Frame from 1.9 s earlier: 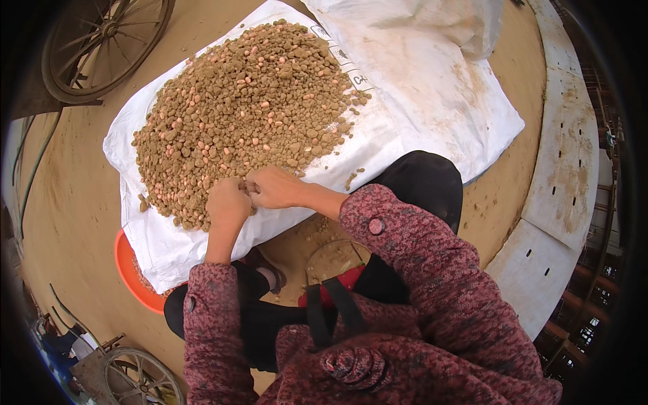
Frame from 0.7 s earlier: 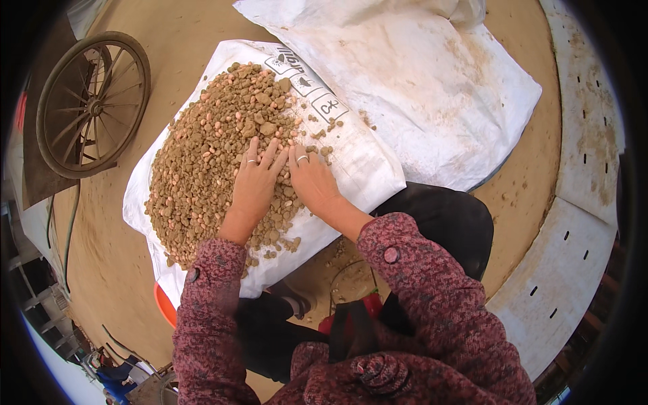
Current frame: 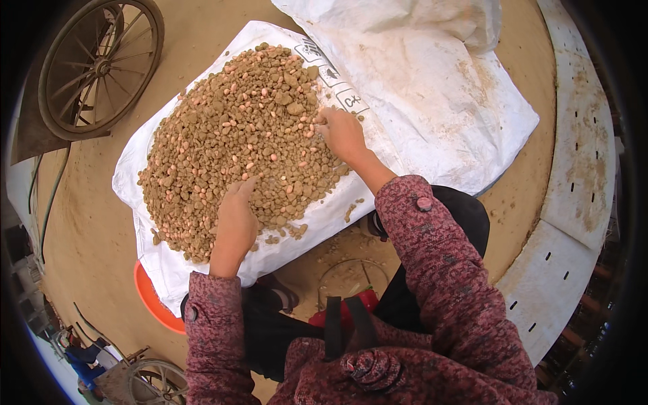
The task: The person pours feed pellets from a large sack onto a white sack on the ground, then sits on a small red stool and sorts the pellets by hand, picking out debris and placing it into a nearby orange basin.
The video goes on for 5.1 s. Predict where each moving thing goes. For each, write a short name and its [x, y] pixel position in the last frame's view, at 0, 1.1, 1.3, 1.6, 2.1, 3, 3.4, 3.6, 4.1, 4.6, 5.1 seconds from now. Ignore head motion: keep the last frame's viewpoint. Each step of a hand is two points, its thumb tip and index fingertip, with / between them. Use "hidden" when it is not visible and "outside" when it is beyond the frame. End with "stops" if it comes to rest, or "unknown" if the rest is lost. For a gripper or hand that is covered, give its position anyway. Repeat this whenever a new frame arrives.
handful of pink pellets: hidden [339, 115] hidden hidden hidden hidden hidden hidden hidden [329, 132] [317, 137]
left hand: [252, 202]/[256, 180] [285, 114]/[288, 118] [295, 121]/[292, 124] [302, 122]/[302, 114] [295, 120]/[300, 117] [284, 114]/[284, 118] [296, 156]/[295, 162] [305, 167]/[301, 164] [270, 141]/[274, 145] [299, 148]/[298, 142] [274, 168]/[272, 164]
right hand: [318, 126]/[321, 122] [328, 102]/[321, 108] [313, 124]/[312, 122] [324, 113]/[322, 115] [322, 113]/[326, 110] [330, 139]/[330, 142] [321, 143]/[320, 142] [319, 149]/[321, 148] [305, 123]/[302, 127] [310, 118]/[308, 124] [296, 140]/[300, 137]

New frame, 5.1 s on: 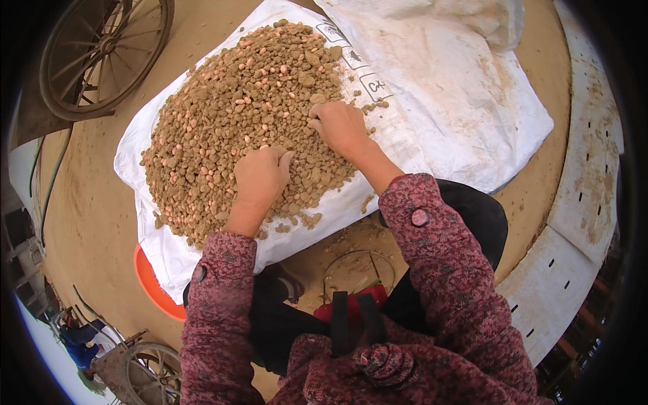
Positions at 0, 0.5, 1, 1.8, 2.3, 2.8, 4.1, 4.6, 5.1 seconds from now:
handful of pink pellets: [338, 121] [325, 125] hidden hidden hidden hidden hidden [328, 166] [338, 178]
left hand: [289, 151]/[287, 147] [269, 151]/[263, 152] [245, 152]/[248, 163] [257, 157]/[254, 162] [255, 176]/[254, 167] [211, 159]/[224, 165] [244, 196]/[240, 198] [284, 168]/[281, 158] [251, 154]/[255, 162]
right hand: [313, 123]/[318, 120] [306, 111]/[306, 120] [283, 141]/[285, 143] [280, 152]/[281, 150] [269, 164]/[272, 158] [257, 160]/[263, 166] [313, 190]/[313, 187] [306, 146]/[307, 159] [305, 158]/[308, 158]

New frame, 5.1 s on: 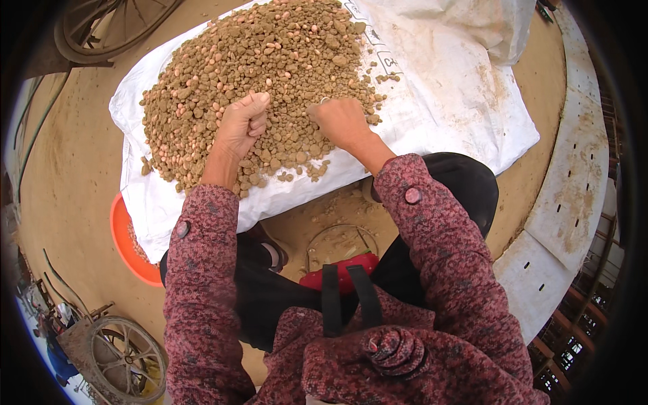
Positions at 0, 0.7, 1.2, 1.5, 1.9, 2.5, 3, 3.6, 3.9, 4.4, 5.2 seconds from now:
handful of pink pellets: [349, 134] [356, 153] [338, 129] [261, 169] [145, 233] hidden hidden hidden hidden hidden hidden
left hand: [268, 98]/[270, 106] [289, 125]/[290, 123] [267, 106]/[278, 113] [232, 147]/[246, 144] [135, 236]/[127, 231] [174, 164]/[164, 151] [315, 146]/[327, 132] [339, 173]/[331, 123] [332, 143]/[326, 105] [315, 122]/[308, 95] [337, 149]/[319, 104]
right hand: [315, 115]/[317, 116] [342, 139]/[334, 148] [333, 100]/[325, 117] [260, 138]/[244, 162] [217, 180]/[198, 175] [367, 154]/[364, 146] [339, 135]/[345, 132] [337, 137]/[344, 130] [340, 129]/[347, 126] [347, 118]/[352, 116] [348, 85]/[353, 86]

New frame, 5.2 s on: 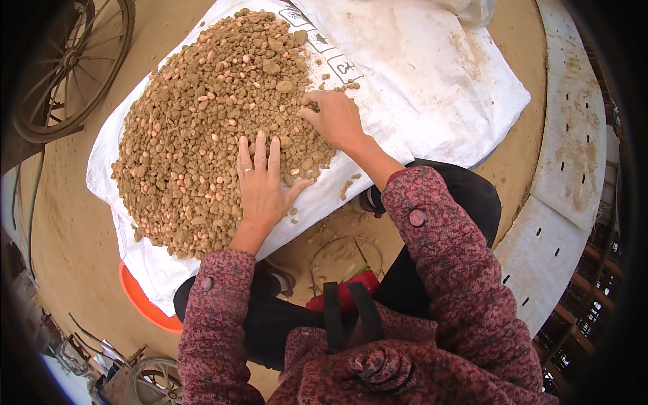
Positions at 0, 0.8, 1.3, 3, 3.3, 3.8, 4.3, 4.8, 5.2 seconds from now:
bunch of brown dirt clods: hidden [328, 102] [407, 69] stops
small tan pellet: hidden [378, 101] [363, 56] hidden hidden hidden [389, 17] hidden hidden
left hand: [308, 181]/[276, 141] [354, 110]/[307, 75] [301, 75]/[294, 65] [329, 57]/[334, 44] [260, 64]/[279, 47] [288, 81]/[282, 68] [313, 82]/[297, 53] [293, 188]/[276, 150] [254, 237]/[232, 202]
right hand: [303, 108]/[310, 105] [390, 83]/[392, 104] [376, 48]/[369, 66] [288, 75]/[280, 103] [282, 76]/[271, 100] [299, 64]/[295, 87] [396, 9]/[387, 20] [335, 51]/[329, 56] [317, 98]/[314, 92]

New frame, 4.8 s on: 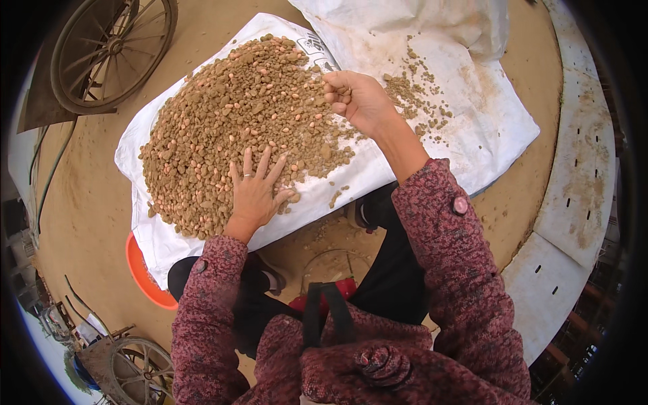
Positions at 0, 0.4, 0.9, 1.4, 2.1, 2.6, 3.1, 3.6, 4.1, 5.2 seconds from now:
handful of pink pellets: hidden hidden hidden hidden hidden hidden [243, 187] hidden hidden [235, 173]
left hand: [291, 191]/[281, 157] [252, 228]/[239, 196] [287, 184]/[283, 183] [286, 183]/[284, 177] [256, 173]/[261, 174] [270, 194]/[266, 192] [242, 169]/[249, 173] [270, 176]/[268, 171] [242, 191]/[243, 192] [239, 156]/[239, 162]
right hand: [330, 78]/[325, 82] [320, 117]/[320, 112] [303, 151]/[305, 150] [298, 165]/[298, 165] [292, 194]/[293, 191] [288, 187]/[291, 180] [286, 193]/[287, 187] [287, 141]/[288, 146] [291, 149]/[294, 144] [283, 152]/[290, 146]

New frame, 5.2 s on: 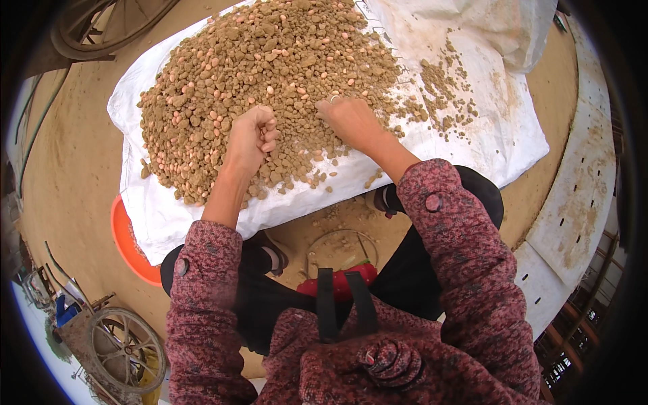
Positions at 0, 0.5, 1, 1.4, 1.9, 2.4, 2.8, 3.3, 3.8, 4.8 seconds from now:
handful of pink pellets: [264, 133] [263, 112] [262, 90] [280, 91] [303, 93] hidden hidden hidden hidden [306, 72]
left hand: [273, 113]/[272, 120] [277, 89]/[266, 92] [261, 62]/[267, 78] [296, 91]/[292, 93] [314, 75]/[310, 82] [329, 77]/[325, 76] [329, 76]/[326, 75] [338, 99]/[327, 99] [341, 94]/[333, 95] [308, 56]/[315, 61]
right hand: [320, 117]/[328, 112] [306, 83]/[307, 85] [314, 81]/[314, 80] [310, 107]/[316, 106] [350, 87]/[351, 83] [366, 96]/[366, 92] [361, 100]/[361, 95] [373, 78]/[373, 84] [361, 67]/[361, 71] [335, 72]/[338, 74]

